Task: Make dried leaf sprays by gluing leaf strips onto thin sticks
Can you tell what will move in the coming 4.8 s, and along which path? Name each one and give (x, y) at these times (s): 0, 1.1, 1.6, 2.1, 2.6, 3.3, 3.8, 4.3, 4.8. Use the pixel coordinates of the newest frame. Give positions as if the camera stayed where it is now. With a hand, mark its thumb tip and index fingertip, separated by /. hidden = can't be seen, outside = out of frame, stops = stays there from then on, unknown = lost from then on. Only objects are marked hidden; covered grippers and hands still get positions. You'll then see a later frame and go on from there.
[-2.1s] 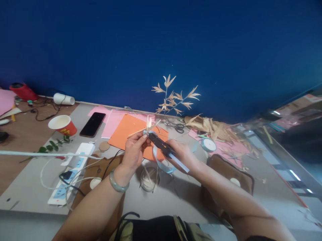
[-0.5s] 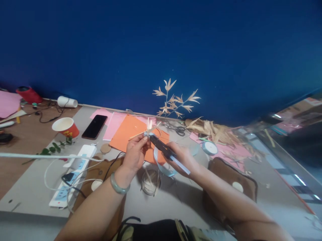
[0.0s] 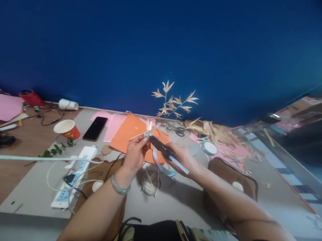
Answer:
black hot glue gun: (162, 147) (177, 133) (182, 132) stops
light blue satin ribbon: (158, 165) (166, 168) (167, 167) (163, 164) (165, 163) stops
right hand: (163, 156)/(165, 153) (184, 136)/(182, 131) (157, 144)/(152, 138) (153, 136)/(152, 137) (155, 136)/(155, 138) (155, 138)/(157, 141) (155, 139)/(156, 143) (155, 139)/(156, 143) (155, 141)/(154, 141)

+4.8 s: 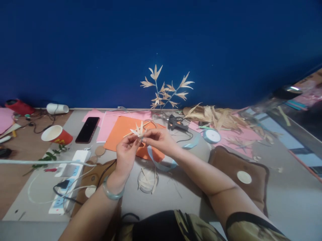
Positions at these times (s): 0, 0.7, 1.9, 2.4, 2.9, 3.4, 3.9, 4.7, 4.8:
left hand: (141, 138)/(139, 137) (142, 140)/(139, 140) (143, 141)/(142, 142) (140, 142)/(138, 142) (137, 143)/(137, 143) (137, 144)/(138, 143) (137, 147)/(142, 140) (135, 147)/(143, 141) (134, 146)/(142, 142)
right hand: (142, 140)/(142, 140) (141, 139)/(145, 141) (144, 141)/(146, 142) (145, 142)/(143, 145) (144, 145)/(140, 146) (143, 145)/(138, 144) (144, 143)/(141, 142) (145, 140)/(145, 142) (145, 140)/(145, 142)

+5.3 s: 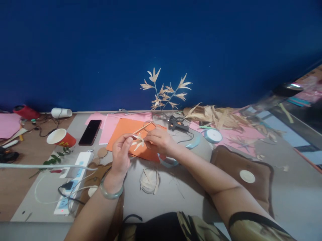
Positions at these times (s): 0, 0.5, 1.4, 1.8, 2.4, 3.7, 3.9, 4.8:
small dried leaf spray on a thin stick: (139, 141) (139, 141) (141, 144) (144, 144) (144, 148) (145, 130) (144, 129) (142, 132)
left hand: (131, 137)/(135, 137) (137, 139)/(139, 140) (138, 143)/(137, 136) (144, 146)/(142, 143) (143, 146)/(140, 144) (126, 132)/(129, 130) (130, 134)/(129, 133) (143, 141)/(140, 141)
right hand: (146, 140)/(144, 141) (146, 140)/(145, 141) (148, 145)/(149, 146) (150, 146)/(150, 146) (150, 147)/(150, 148) (151, 134)/(150, 135) (151, 133)/(151, 135) (145, 138)/(148, 138)

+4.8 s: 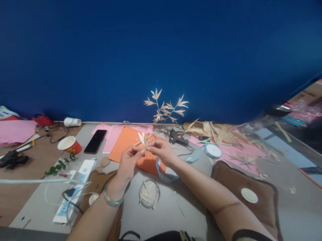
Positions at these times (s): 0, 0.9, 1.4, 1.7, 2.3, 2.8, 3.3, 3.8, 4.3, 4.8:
left hand: (144, 151)/(141, 151) (138, 145)/(142, 149) (146, 151)/(145, 148) (145, 152)/(143, 150) (144, 153)/(143, 151) (145, 151)/(144, 151) (143, 152)/(142, 151) (141, 154)/(140, 152) (142, 158)/(144, 154) (144, 159)/(147, 150)
right hand: (146, 148)/(149, 149) (148, 145)/(151, 147) (146, 149)/(147, 150) (146, 151)/(146, 152) (145, 152)/(146, 154) (145, 150)/(147, 151) (145, 151)/(146, 152) (144, 152)/(145, 154) (144, 154)/(144, 155) (147, 149)/(147, 150)

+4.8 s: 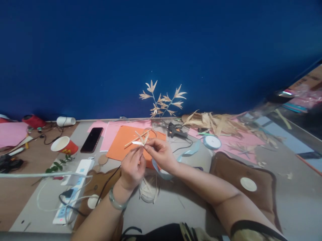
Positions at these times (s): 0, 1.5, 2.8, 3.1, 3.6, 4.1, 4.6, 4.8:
left hand: (142, 156)/(144, 147) (143, 151)/(140, 150) (144, 147)/(144, 149) stops

